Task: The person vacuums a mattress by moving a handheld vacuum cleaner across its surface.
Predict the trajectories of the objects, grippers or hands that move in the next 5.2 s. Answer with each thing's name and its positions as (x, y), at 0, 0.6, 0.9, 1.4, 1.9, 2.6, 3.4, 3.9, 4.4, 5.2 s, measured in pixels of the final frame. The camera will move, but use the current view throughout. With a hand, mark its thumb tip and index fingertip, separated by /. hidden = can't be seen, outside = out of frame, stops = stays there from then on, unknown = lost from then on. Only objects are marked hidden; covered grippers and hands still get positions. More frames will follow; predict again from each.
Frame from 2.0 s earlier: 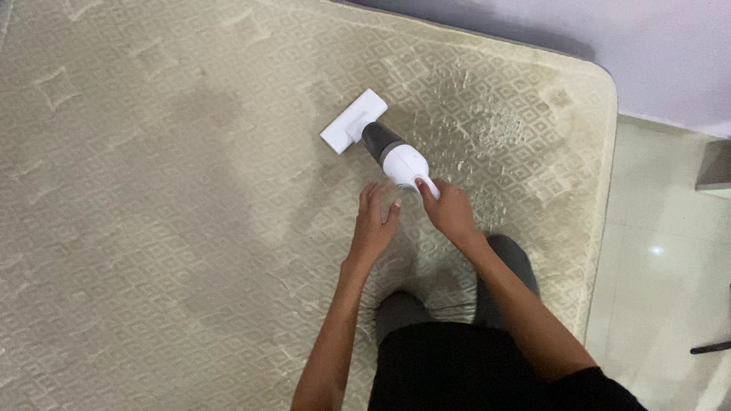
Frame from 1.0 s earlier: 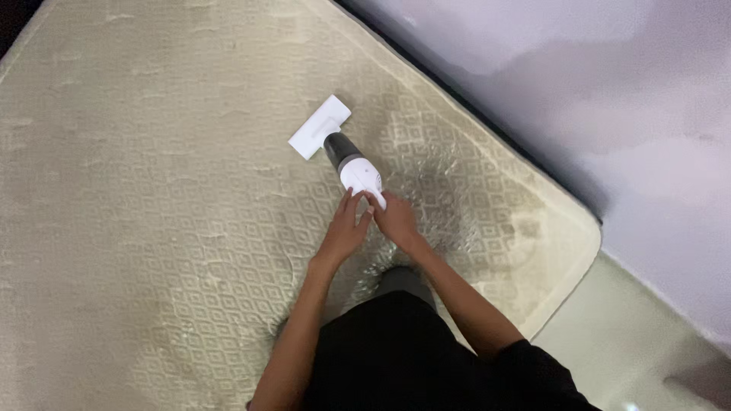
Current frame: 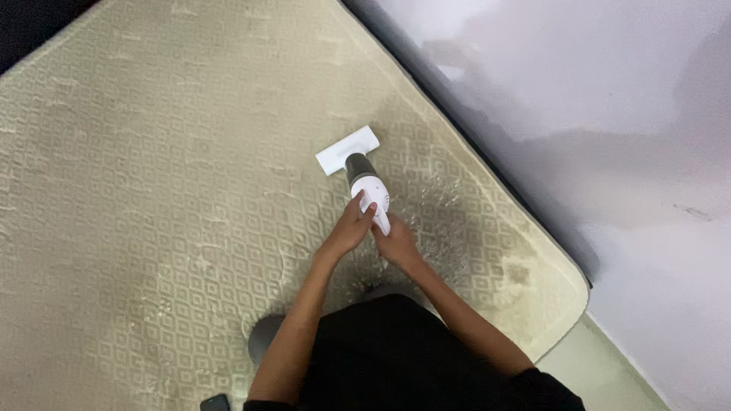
white handheld vacuum cleaner: (362, 176) (355, 159) (352, 158) (350, 156) (349, 149) (353, 150) (343, 127) (341, 139) (334, 122) (331, 135)
left hand: (373, 205)/(360, 192) (361, 175)/(356, 164) (360, 176)/(353, 161) (356, 182)/(350, 165) (355, 172)/(349, 156) (364, 162)/(353, 151) (357, 151)/(349, 139) (349, 147)/(345, 137) (346, 140)/(342, 132) (342, 157)/(335, 144)
right hand: (373, 225)/(376, 223) (363, 197)/(367, 203) (360, 193)/(369, 195) (360, 194)/(362, 204) (360, 183)/(366, 192) (363, 188)/(372, 197) (353, 158)/(359, 169) (356, 168)/(367, 182) (350, 157)/(357, 164) (345, 169)/(352, 177)

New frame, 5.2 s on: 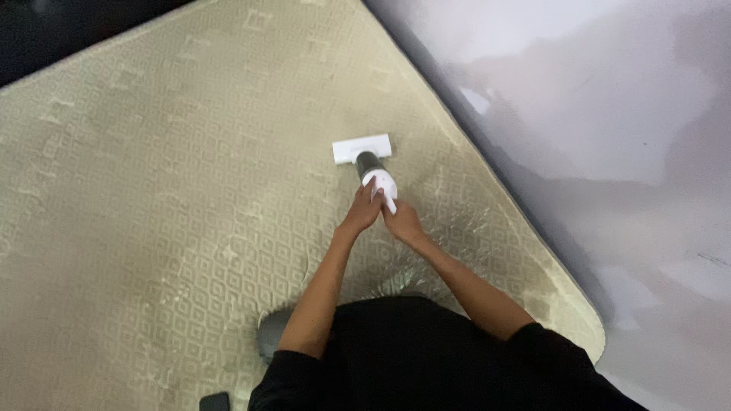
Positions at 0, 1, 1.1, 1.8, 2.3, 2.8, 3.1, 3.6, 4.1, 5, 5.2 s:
white handheld vacuum cleaner: (371, 170) (342, 190) (343, 188) (387, 210) (383, 185) (409, 217) (407, 169) (415, 182) (366, 197) (328, 188) (336, 161)
left hand: (380, 191)/(373, 179) (363, 210)/(348, 191) (364, 209)/(350, 192) (402, 222)/(390, 208) (398, 215)/(392, 201) (416, 235)/(410, 222) (412, 217)/(407, 214) (401, 230)/(400, 227) (388, 228)/(378, 214) (336, 210)/(332, 196) (328, 202)/(330, 194)
right hand: (383, 202)/(388, 211) (363, 223)/(368, 226) (366, 221)/(372, 223) (403, 244)/(416, 247) (401, 212)/(407, 224) (421, 265)/(425, 265) (408, 211)/(410, 210) (423, 220)/(425, 224) (387, 238)/(396, 251) (332, 224)/(342, 236) (334, 192)/(346, 207)

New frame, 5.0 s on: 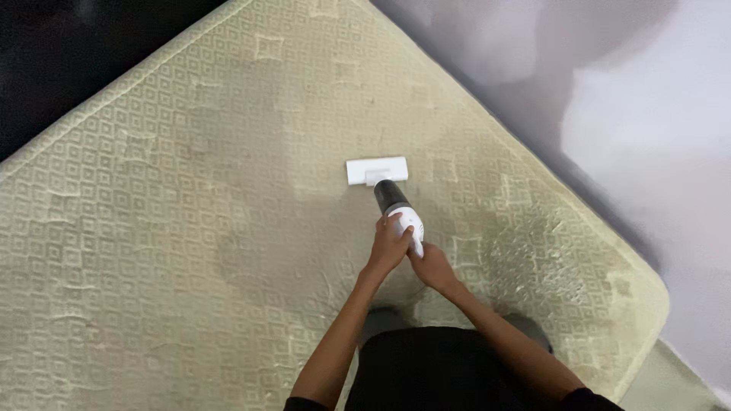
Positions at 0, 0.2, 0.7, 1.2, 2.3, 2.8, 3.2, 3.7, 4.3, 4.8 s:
white handheld vacuum cleaner: (394, 204) (395, 174) (399, 157) (391, 144) (381, 85) (401, 106) (383, 96) (372, 92) (367, 85) (375, 92)
left hand: (410, 229)/(398, 212) (403, 223)/(396, 211) (409, 192)/(396, 181) (413, 164)/(384, 160) (420, 124)/(405, 124) (423, 104)/(406, 97) (410, 115)/(396, 102) (398, 103)/(387, 94) (386, 95)/(383, 89) (390, 101)/(390, 97)
right hand: (408, 244)/(414, 252) (402, 209)/(409, 220) (414, 189)/(427, 204) (413, 172)/(422, 182) (399, 107)/(407, 120) (432, 127)/(438, 142) (408, 121)/(416, 138) (396, 116)/(408, 144) (384, 108)/(395, 135) (395, 134)/(401, 126)

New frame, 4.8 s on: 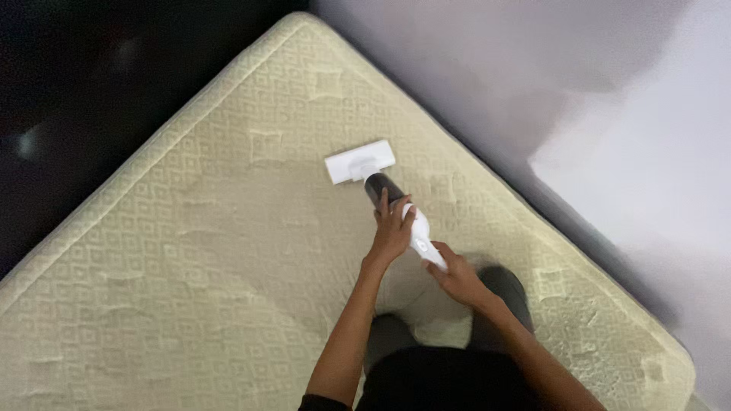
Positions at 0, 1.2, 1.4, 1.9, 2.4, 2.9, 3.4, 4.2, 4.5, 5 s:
white handheld vacuum cleaner: (393, 201) (397, 146) (388, 130) (383, 111) (420, 151) (389, 88) (406, 124) (374, 100) (369, 112) (346, 61)
left hand: (411, 210)/(408, 198) (418, 169)/(400, 158) (417, 169)/(406, 154) (410, 145)/(401, 134) (451, 182)/(442, 165) (420, 124)/(407, 116) (418, 134)/(406, 128) (388, 119)/(373, 119) (392, 126)/(378, 121) (395, 118)/(386, 125)
right hand: (424, 261)/(428, 243) (423, 189)/(426, 189) (411, 173)/(413, 169) (405, 148)/(407, 147) (449, 189)/(450, 191) (410, 120)/(414, 132) (439, 153)/(443, 158) (401, 123)/(412, 138) (400, 139)/(412, 148) (367, 86)/(377, 107)

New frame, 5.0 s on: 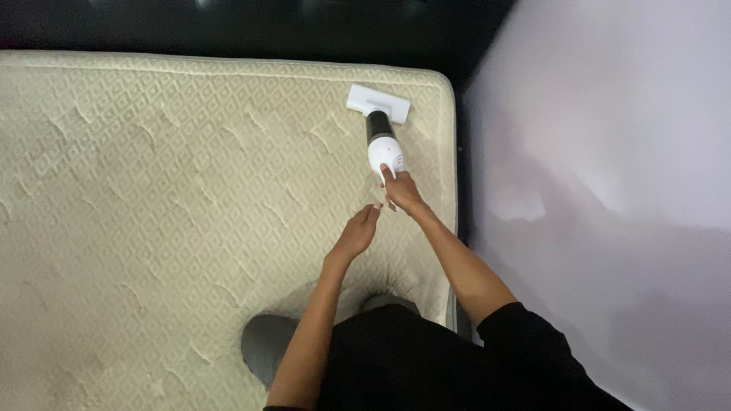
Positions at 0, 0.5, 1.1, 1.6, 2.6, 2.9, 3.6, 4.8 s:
white handheld vacuum cleaner: (380, 136) (355, 158) (310, 164) (305, 176) (303, 127) (300, 143) (317, 118) (265, 127)
left hand: (377, 205)/(376, 204) (359, 223)/(357, 215) (309, 242)/(300, 205) (298, 241)/(285, 210) (299, 175)/(298, 175) (293, 193)/(293, 197) (321, 167)/(320, 169) (280, 178)/(278, 178)
right hand: (382, 164)/(383, 186) (362, 187)/(354, 211) (322, 190)/(308, 210) (301, 209)/(304, 215) (288, 170)/(294, 147) (283, 169)/(290, 151) (307, 139)/(313, 120) (262, 160)/(275, 138)

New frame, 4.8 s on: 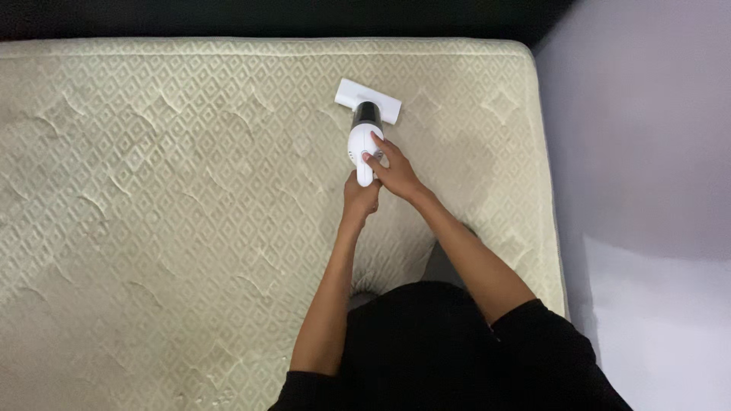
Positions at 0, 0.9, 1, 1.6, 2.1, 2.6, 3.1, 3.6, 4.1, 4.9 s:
white handheld vacuum cleaner: (367, 124) (367, 147) (367, 137) (380, 168) (382, 168) (374, 149) (366, 153) (350, 120) (350, 138) (350, 128)
left hand: (380, 177)/(373, 176) (381, 212)/(358, 179) (384, 202)/(359, 168) (385, 233)/(369, 191) (384, 225)/(372, 187) (378, 201)/(361, 175) (376, 213)/(354, 183) (362, 167)/(340, 152) (354, 193)/(336, 174) (355, 183)/(336, 161)
right hand: (364, 158)/(372, 135) (375, 173)/(386, 152) (374, 161)/(387, 141) (373, 194)/(398, 177) (378, 197)/(396, 179) (370, 173)/(387, 152) (365, 181)/(379, 157) (348, 147)/(364, 128) (339, 168)/(360, 146) (345, 154)/(362, 132)

